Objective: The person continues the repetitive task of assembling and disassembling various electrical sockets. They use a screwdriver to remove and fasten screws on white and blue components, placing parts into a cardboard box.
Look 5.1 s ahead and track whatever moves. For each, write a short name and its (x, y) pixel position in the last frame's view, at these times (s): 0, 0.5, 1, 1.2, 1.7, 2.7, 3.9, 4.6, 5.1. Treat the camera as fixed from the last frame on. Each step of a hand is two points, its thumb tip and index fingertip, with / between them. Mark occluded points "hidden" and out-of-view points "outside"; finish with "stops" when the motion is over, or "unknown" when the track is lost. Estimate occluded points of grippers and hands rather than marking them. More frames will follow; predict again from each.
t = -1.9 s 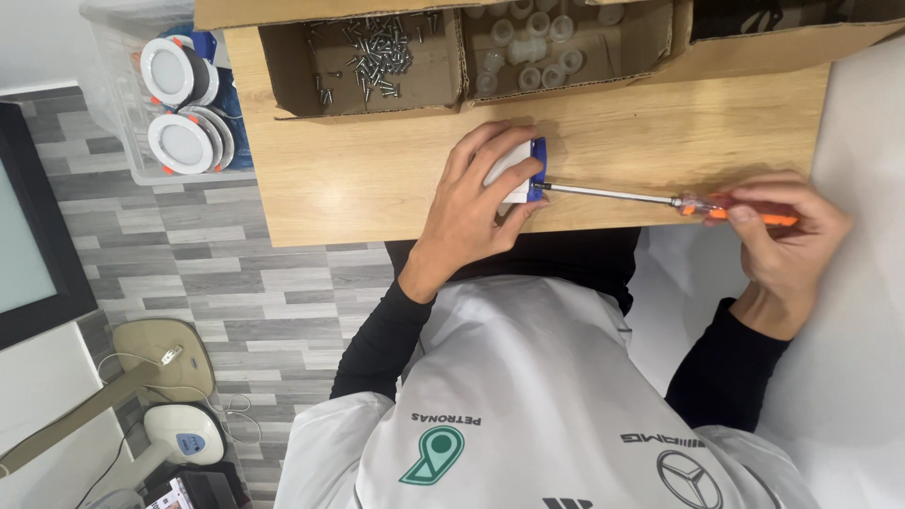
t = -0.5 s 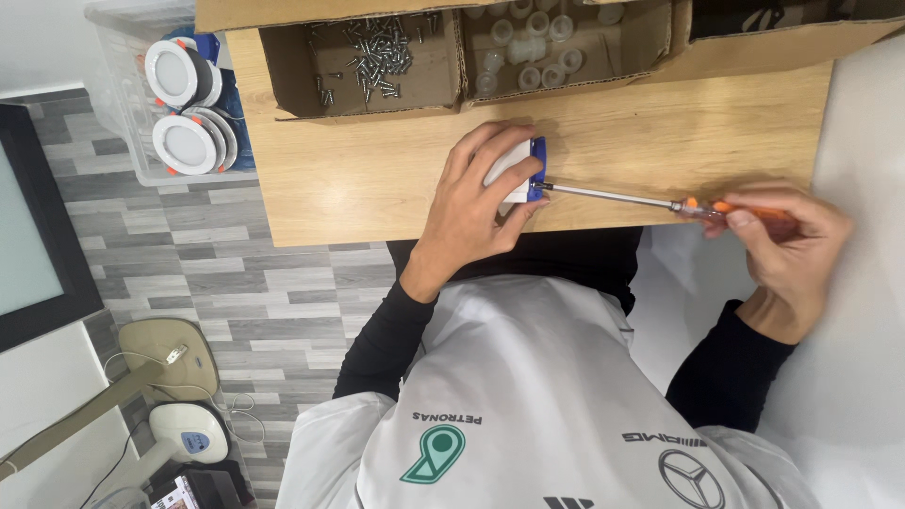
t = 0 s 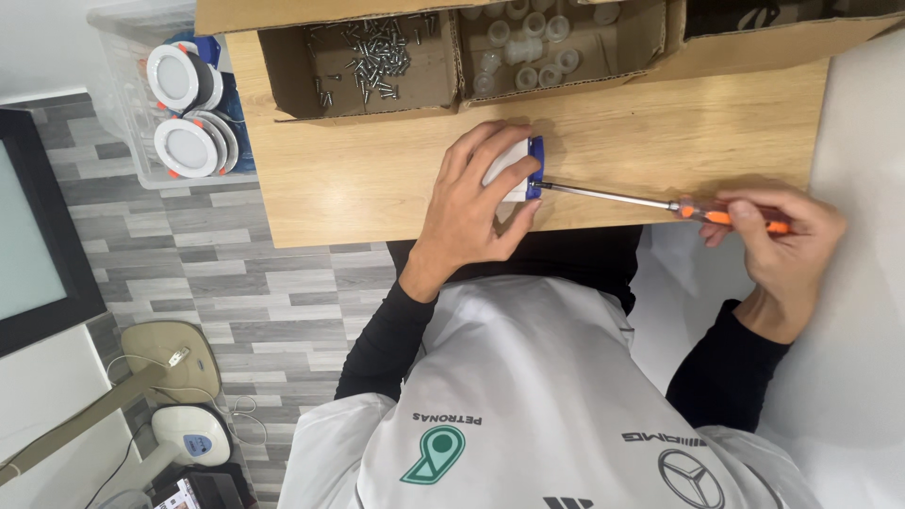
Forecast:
orange-handled screwdriver: (667, 205) (670, 202) (675, 200) (672, 202) (676, 195) (689, 199) (705, 176) (702, 196) (688, 202)
left hand: (537, 194)/(535, 167) (523, 189)/(535, 168) (527, 185)/(535, 167) (526, 183)/(533, 167) (528, 180)/(533, 170) (558, 200)/(552, 193) (551, 196)/(524, 133) (550, 192)/(524, 181) (543, 198)/(541, 181)
right hand: (732, 195)/(724, 196) (734, 231)/(740, 183) (715, 220)/(750, 200) (755, 187)/(730, 192) (727, 212)/(749, 193) (770, 213)/(775, 205) (802, 207)/(808, 192) (820, 208)/(812, 197) (800, 209)/(796, 197)

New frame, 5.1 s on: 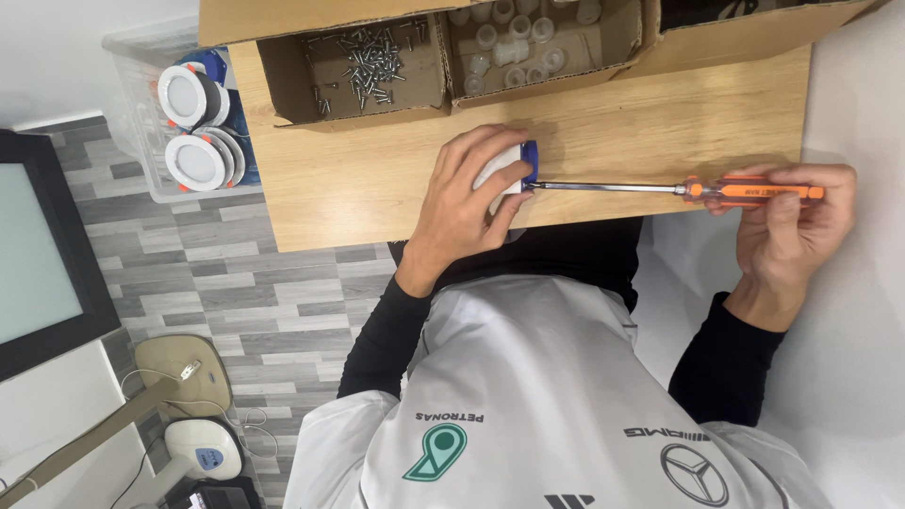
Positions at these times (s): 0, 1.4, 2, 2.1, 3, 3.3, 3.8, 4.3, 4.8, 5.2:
blue socket cover with black terminal block: (529, 163) (536, 166) (543, 168) (544, 168) (548, 175) (546, 177) (542, 176) stops
left hand: (531, 188)/(528, 171) (529, 188)/(540, 174) (535, 189)/(545, 175) (539, 189)/(546, 177) (544, 198)/(550, 181) (543, 199)/(547, 183) (537, 200)/(542, 186) (522, 193)/(530, 181) stops
right hand: (786, 190)/(784, 180) (748, 176)/(721, 182) (748, 180)/(724, 179) (736, 184)/(727, 183) (722, 213)/(754, 196) (732, 196)/(728, 191) (742, 185)/(732, 197) (746, 190)/(723, 178) (720, 214)/(747, 199) (741, 200)/(767, 177)

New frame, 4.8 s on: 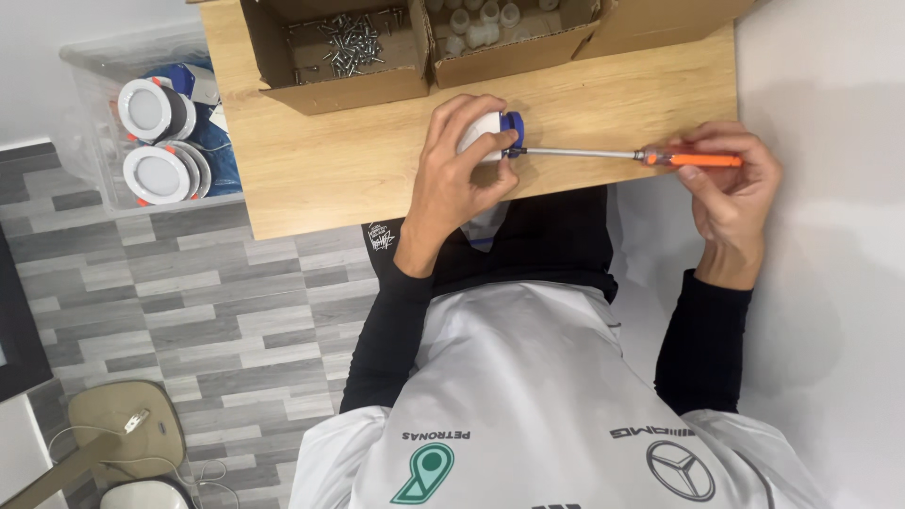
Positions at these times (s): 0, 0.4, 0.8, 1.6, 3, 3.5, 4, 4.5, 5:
orange-handled screwdriver: (633, 154) (639, 158) (641, 152) (657, 160) (650, 147) (656, 157) (650, 150) (644, 150) (638, 157)
white socket base: (479, 137) (484, 141) (483, 136) (482, 130) (481, 132) (482, 108) (482, 112) (483, 118) (482, 119)
blue socket cover with black terminal block: (513, 133) (518, 132) (516, 129) (509, 121) (508, 127) (510, 109) (512, 110) stops
left hand: (503, 153)/(512, 139) (509, 153)/(514, 139) (504, 151)/(515, 137) (515, 140)/(510, 138) (518, 151)/(491, 104) (510, 134)/(498, 125) (509, 133)/(512, 123) (506, 136)/(516, 126) (505, 137)/(520, 125)
right hand: (682, 168)/(702, 151) (697, 153)/(717, 133) (716, 118)/(711, 120) (715, 166)/(742, 160) (729, 134)/(739, 126) (749, 132)/(746, 135) (736, 131)/(737, 132) (726, 130)/(727, 129) (701, 155)/(717, 145)

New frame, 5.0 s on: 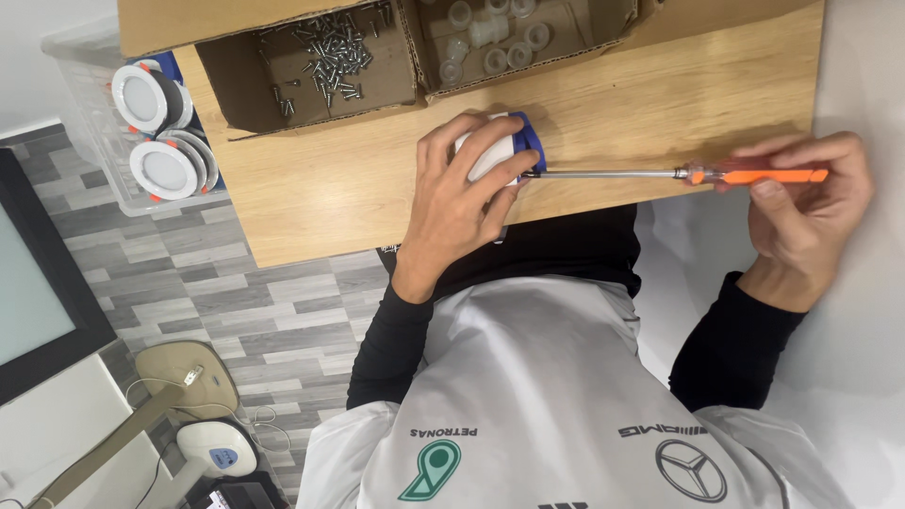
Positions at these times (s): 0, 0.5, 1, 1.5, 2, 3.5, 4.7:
right hand: (760, 181)/(783, 164) (756, 145)/(754, 158) (731, 179)/(774, 157) (739, 163)/(773, 140) (747, 144)/(753, 147) (758, 133)/(762, 139) (799, 178)/(809, 156)

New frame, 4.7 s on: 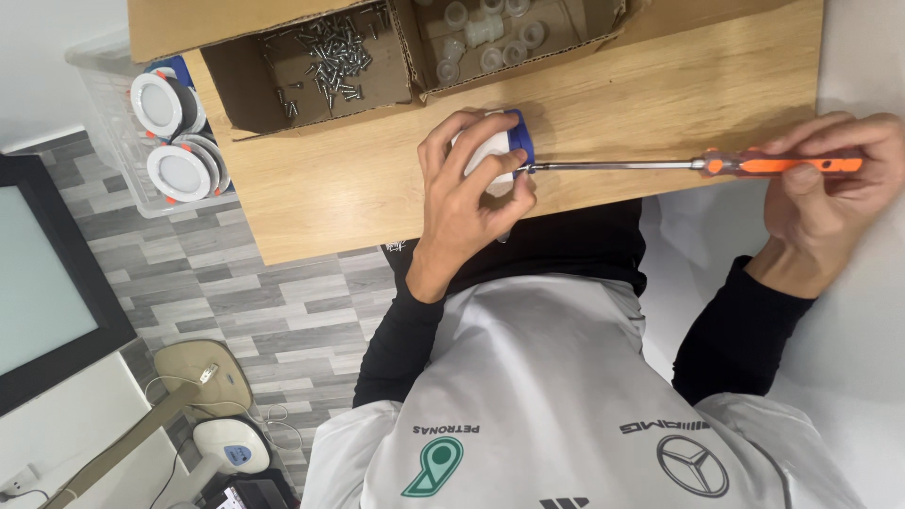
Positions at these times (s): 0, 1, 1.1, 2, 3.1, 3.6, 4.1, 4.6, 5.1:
orange-handled screwdriver: (696, 164) (720, 124) (712, 125) (631, 150) (640, 321) (640, 321) (640, 321) (587, 178) (584, 156)
white socket base: (485, 150) (479, 167) (479, 167) (502, 162) (484, 201) (503, 176) stops
blue socket cover with black terminal block: (520, 140) (517, 160) (517, 160) (523, 155) (522, 200) (529, 227) (259, 333) outside hidden
thin black gasket: hidden hidden hidden hidden hidden (583, 171) outside hidden hidden
small silver screws: (522, 170) (375, 113) (338, 97) hidden hidden hidden hidden hidden hidden
left hand: (520, 167)/(519, 164) (388, 114)/(367, 119) (360, 101)/(334, 113) (537, 184)/(534, 125) (557, 261)/(542, 193) (553, 290)/(534, 218) (311, 445)/(157, 362) unknown
right hand: (800, 171)/(812, 149) (812, 144)/(829, 137) (797, 137)/(813, 135) (673, 138)/(694, 123) (564, 202)/(547, 148) (576, 175)/(582, 162) (885, 6)/(860, 2) (587, 152)/(591, 132) (600, 137)/(595, 126)

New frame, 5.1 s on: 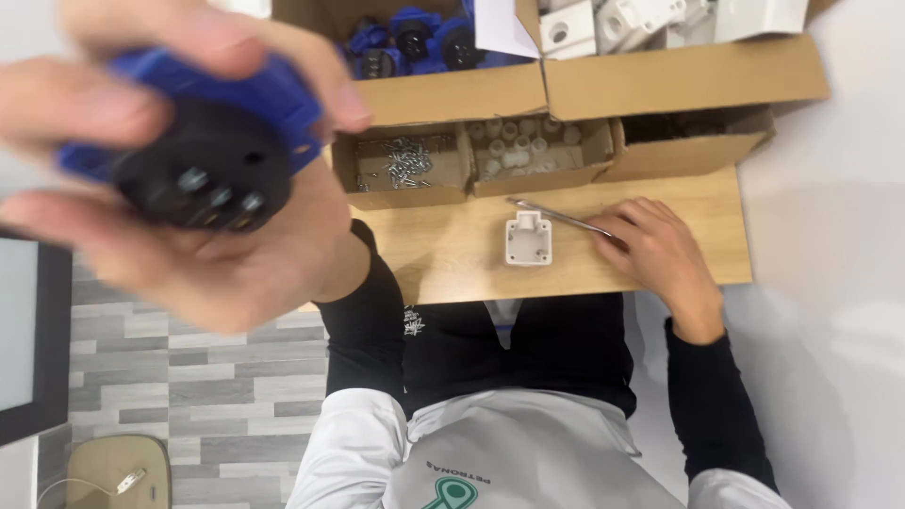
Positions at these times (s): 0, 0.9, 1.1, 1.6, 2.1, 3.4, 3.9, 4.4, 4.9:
orange-handled screwdriver: (587, 226) (626, 41) (606, 26) (631, 3) (576, 94) outside (583, 56) (600, 59) (609, 19)
blue socket cover with black terminal block: (198, 139) (361, 12) (367, 16) (405, 17) (383, 69) outside (352, 29) (368, 14) outside
left hand: (41, 210)/(124, 93) outside outside outside (390, 12)/(445, 53) outside outside outside outside
right hand: (594, 231)/(591, 223) (662, 30)/(618, 60) (648, 39)/(609, 51) (657, 9)/(626, 43) (587, 124)/(537, 104) outside/(528, 24) (592, 92)/(549, 74) (656, 40)/(550, 69) (634, 14)/(539, 37)

